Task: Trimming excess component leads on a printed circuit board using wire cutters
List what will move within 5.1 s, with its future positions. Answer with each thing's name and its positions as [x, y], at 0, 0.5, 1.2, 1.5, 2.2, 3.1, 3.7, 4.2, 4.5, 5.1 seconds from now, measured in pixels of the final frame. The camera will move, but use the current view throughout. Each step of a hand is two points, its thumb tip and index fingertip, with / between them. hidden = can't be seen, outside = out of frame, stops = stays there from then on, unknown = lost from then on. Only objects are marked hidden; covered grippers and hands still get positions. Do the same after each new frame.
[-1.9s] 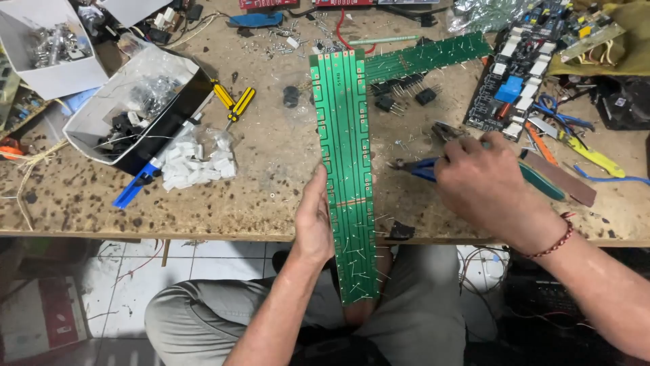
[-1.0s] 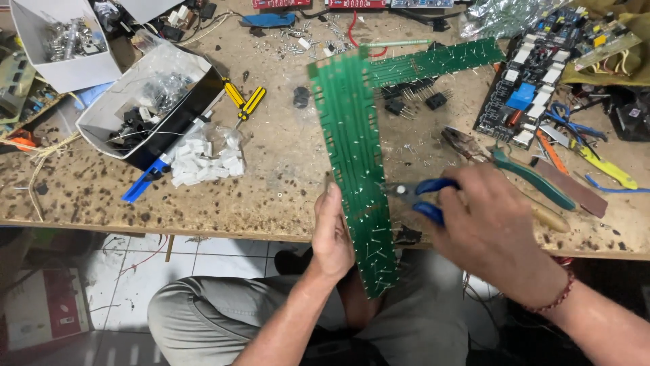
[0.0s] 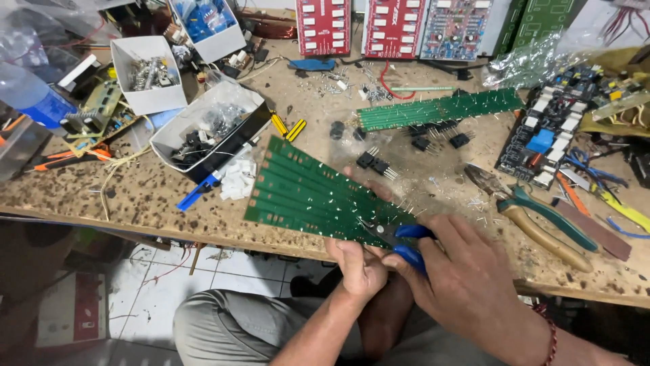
long green circuit board: [330, 203] [337, 218] [331, 197] [326, 193] [345, 187] [372, 194] [390, 208] [358, 190] [351, 189] [359, 191]
blue-handled wire cutters: [400, 240] [399, 245] [399, 235] [444, 199] [416, 207] [422, 210] [446, 204] [441, 202] [445, 207] [434, 226]
left hand: [344, 243]/[342, 178] [364, 243]/[349, 189] [349, 228]/[346, 163] [341, 225]/[337, 165] [345, 219]/[354, 167] [358, 209]/[381, 174] [358, 203]/[387, 179] [331, 193]/[375, 160] [317, 189]/[366, 162] [326, 178]/[377, 174]
right hand: [387, 261]/[422, 251] [385, 265]/[422, 260] [384, 253]/[413, 262] [429, 223]/[426, 244] [419, 208]/[445, 208] [424, 217]/[455, 225] [445, 213]/[463, 210] [470, 212]/[472, 211] [477, 217]/[480, 218] [429, 240]/[445, 234]

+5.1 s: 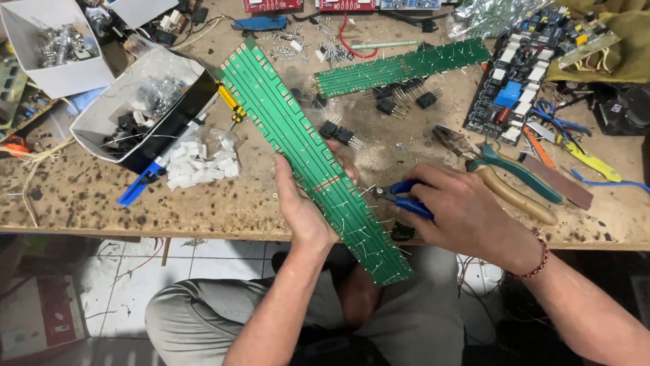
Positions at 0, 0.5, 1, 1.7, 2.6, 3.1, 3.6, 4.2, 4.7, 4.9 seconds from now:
long green circuit board: [317, 168] [333, 170] [350, 177] [338, 168] [334, 168] [332, 164] [336, 163] [327, 157] [332, 157] [335, 158]
blue-handled wire cutters: [402, 196] [400, 193] [400, 192] [404, 194] [408, 184] [403, 201] [400, 203] [407, 182] [399, 204] [400, 207]
left hand: [279, 156]/[335, 146] [304, 144]/[355, 145] [328, 140]/[368, 151] [310, 130]/[353, 134] [305, 129]/[350, 138] [300, 130]/[346, 133] [305, 128]/[352, 135] [301, 124]/[342, 127] [300, 122]/[347, 129] [305, 123]/[351, 131]
right hand: [398, 211]/[414, 203] [410, 181]/[429, 185] [420, 170]/[435, 185] [420, 192]/[430, 189] [418, 194]/[428, 190] [419, 208]/[427, 197] [418, 188]/[429, 196] [424, 195]/[430, 184] [415, 203]/[423, 196] [416, 198]/[428, 201]

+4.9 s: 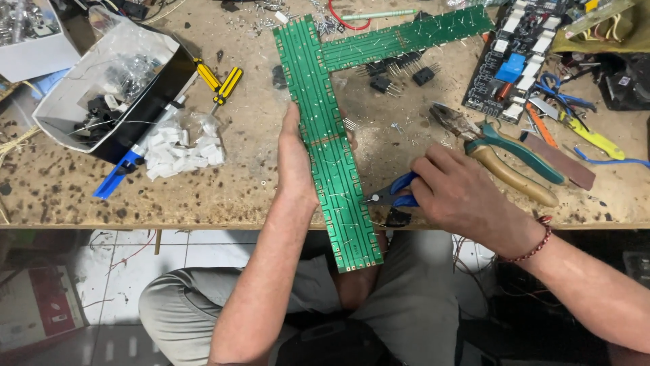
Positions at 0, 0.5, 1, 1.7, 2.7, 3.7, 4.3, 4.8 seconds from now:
long green circuit board: [327, 142] [327, 152] [329, 152] [316, 144] [315, 145] [307, 132] [308, 130] [298, 129]
blue-handled wire cutters: [396, 193] [393, 192] [396, 194] [401, 198] [400, 199] [403, 196] [397, 198] [411, 192]
left hand: [294, 104]/[344, 112] [293, 111]/[339, 116] [295, 109]/[342, 115] [281, 107]/[327, 106] [276, 105]/[323, 104] [268, 94]/[314, 92] [268, 97]/[317, 98] [256, 96]/[297, 90]
right hand: [413, 182]/[426, 186] [403, 187]/[420, 187] [413, 176]/[430, 187] [414, 187]/[426, 193] [415, 190]/[428, 194] [410, 202]/[427, 194] [418, 179]/[431, 192] [429, 182]/[435, 187]

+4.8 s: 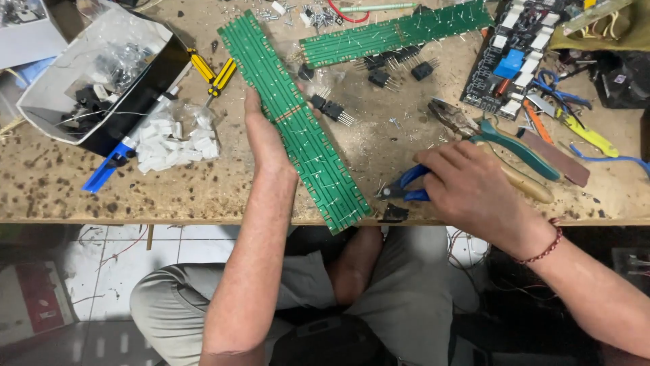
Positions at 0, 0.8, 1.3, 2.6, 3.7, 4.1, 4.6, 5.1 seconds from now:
long green circuit board: [294, 122] [293, 121] [293, 122] [189, 124] [196, 142] [184, 147] [192, 148] [192, 152]
blue-handled wire cutters: [406, 187] [406, 191] [400, 196] [431, 147] [399, 188] [401, 189] [405, 182] [398, 191]
left hand: [250, 87]/[293, 82] [247, 88]/[291, 83] [250, 88]/[299, 85] [137, 137]/[197, 85] [144, 154]/[194, 102] [135, 168]/[184, 110] [155, 170]/[207, 117] [146, 162]/[195, 119]
right hand: [425, 176]/[431, 182] [419, 186]/[433, 181] [419, 182]/[432, 185] [422, 162]/[461, 153] [387, 193]/[429, 192] [399, 189]/[434, 187] [387, 191]/[432, 194] [398, 192]/[432, 191]

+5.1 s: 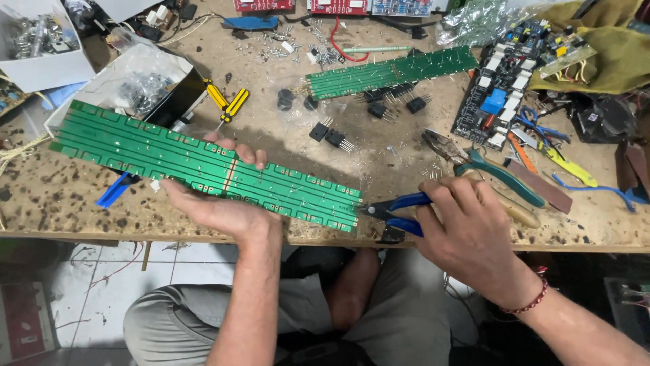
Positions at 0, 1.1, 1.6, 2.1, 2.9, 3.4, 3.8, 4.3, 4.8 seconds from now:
long green circuit board: [208, 170] [204, 166] [207, 159] [236, 128] [239, 137] [246, 137] [255, 137] [262, 139] [233, 148]
blue-handled wire cutters: [396, 211] [395, 212] [391, 211] [387, 190] [389, 184] [386, 185] [385, 194] [385, 194] [412, 160]
left hand: [166, 178]/[213, 141] [163, 185]/[213, 137] [169, 173]/[221, 130] [206, 140]/[247, 105] [203, 137]/[243, 110] [205, 133]/[248, 112] [211, 127]/[257, 111] [216, 124]/[263, 118] [181, 147]/[219, 114]
right hand: [397, 212]/[428, 212] [391, 231]/[423, 222] [385, 234]/[420, 219] [385, 208]/[414, 201] [397, 189]/[418, 184] [408, 176]/[415, 185] [373, 217]/[420, 201] [394, 203]/[415, 190] [440, 174]/[446, 178]

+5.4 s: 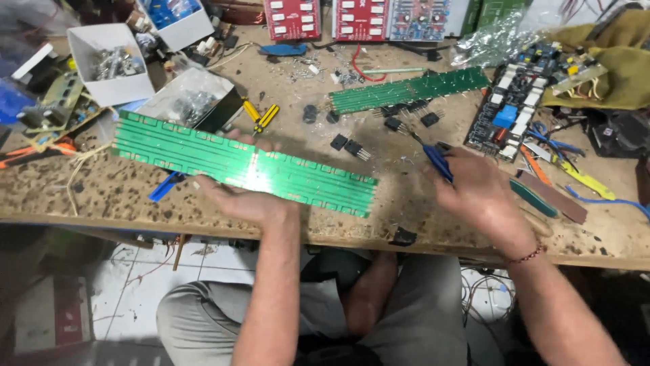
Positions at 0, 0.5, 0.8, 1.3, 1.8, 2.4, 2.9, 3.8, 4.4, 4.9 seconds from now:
long green circuit board: [246, 167] [266, 160] [260, 179] [244, 186] [248, 186] [265, 160] [274, 153] [236, 160] [237, 168] [346, 155]
blue-handled wire cutters: [434, 156] [414, 143] [411, 163] [383, 193] [375, 198] [393, 187] [405, 209] [421, 174] [412, 187] [410, 165]
left hand: [198, 172]/[235, 135] [227, 174]/[254, 121] [227, 197]/[255, 153] [222, 203]/[251, 155] [230, 202]/[261, 160] [238, 165]/[278, 139] [241, 149]/[285, 133] [214, 172]/[243, 136] [219, 175]/[249, 146] [384, 157]/[376, 150]
right hand: [424, 176]/[438, 181] [389, 169]/[396, 173] [380, 183]/[390, 176] [373, 199]/[370, 201] [363, 203]/[368, 201] [378, 193]/[388, 198] [416, 208]/[427, 217] [442, 172]/[441, 179] [442, 190]/[433, 188] [433, 160]/[429, 165]

